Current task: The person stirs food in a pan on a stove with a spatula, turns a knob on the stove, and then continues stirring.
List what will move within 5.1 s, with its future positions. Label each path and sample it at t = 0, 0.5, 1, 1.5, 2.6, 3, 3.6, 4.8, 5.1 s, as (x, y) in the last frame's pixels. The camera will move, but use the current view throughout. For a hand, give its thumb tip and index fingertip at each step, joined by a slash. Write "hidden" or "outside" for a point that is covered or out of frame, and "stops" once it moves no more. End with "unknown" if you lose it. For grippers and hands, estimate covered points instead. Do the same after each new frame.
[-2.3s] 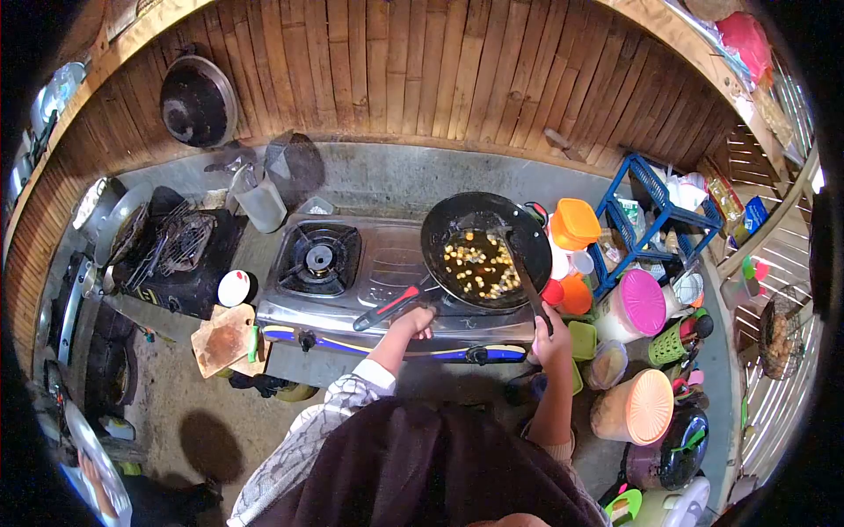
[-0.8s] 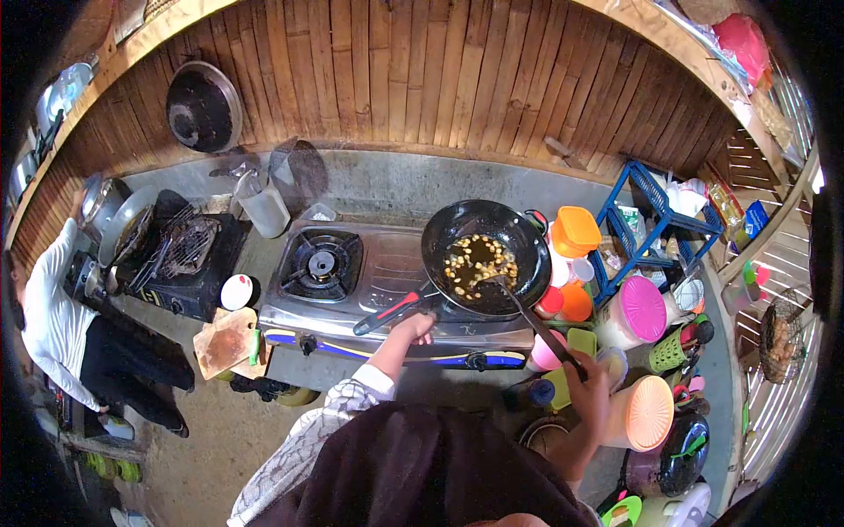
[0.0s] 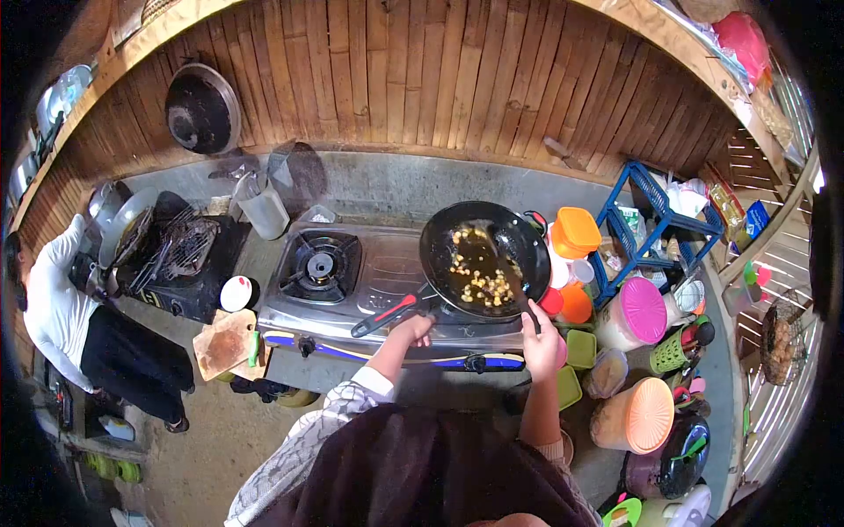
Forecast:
long dark-handled metal spatula: (512, 279) (523, 295) (542, 340) (565, 352) (500, 292) (518, 304) (543, 338) (496, 298) (507, 312)
right hand: (525, 312)/(533, 296) (537, 332)/(542, 320) (572, 377)/(577, 365) (598, 392)/(602, 378) (499, 341)/(510, 317) (526, 343)/(537, 325) (573, 366)/(578, 359) (490, 350)/(500, 324) (513, 357)/(523, 338)

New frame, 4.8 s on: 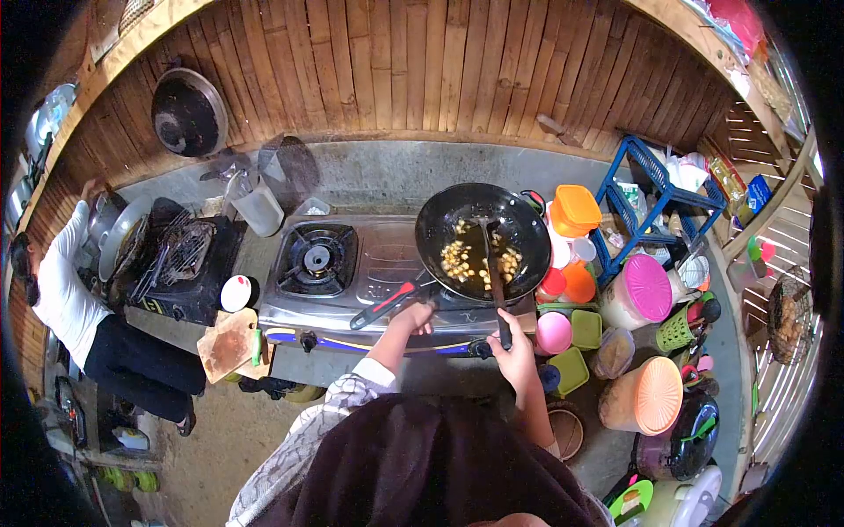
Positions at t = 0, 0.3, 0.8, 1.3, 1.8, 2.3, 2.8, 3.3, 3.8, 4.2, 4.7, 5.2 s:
long dark-handled metal spatula: (496, 282) (507, 295) (549, 324) (553, 325) (514, 282) (529, 278) (558, 313) (580, 327) (550, 322) (523, 285) (497, 282) (542, 321)
left hand: (436, 297)/(430, 322) (435, 296)/(431, 324) (435, 299)/(429, 326) (433, 306)/(429, 328) (394, 289)/(384, 265) (403, 303)/(390, 294) (417, 293)/(390, 299) (418, 289)/(396, 306) (418, 290)/(400, 304) (417, 290)/(399, 301) (422, 288)/(398, 310) (410, 295)/(410, 300)
right hand: (492, 335)/(501, 308) (516, 342)/(524, 323) (575, 352)/(578, 343) (588, 354)/(589, 343) (530, 317)/(537, 301) (540, 312)/(548, 295) (590, 342)/(589, 334) (623, 362)/(622, 354) (584, 353)/(585, 343) (542, 327)/(549, 307) (515, 335)/(520, 316) (575, 359)/(575, 350)

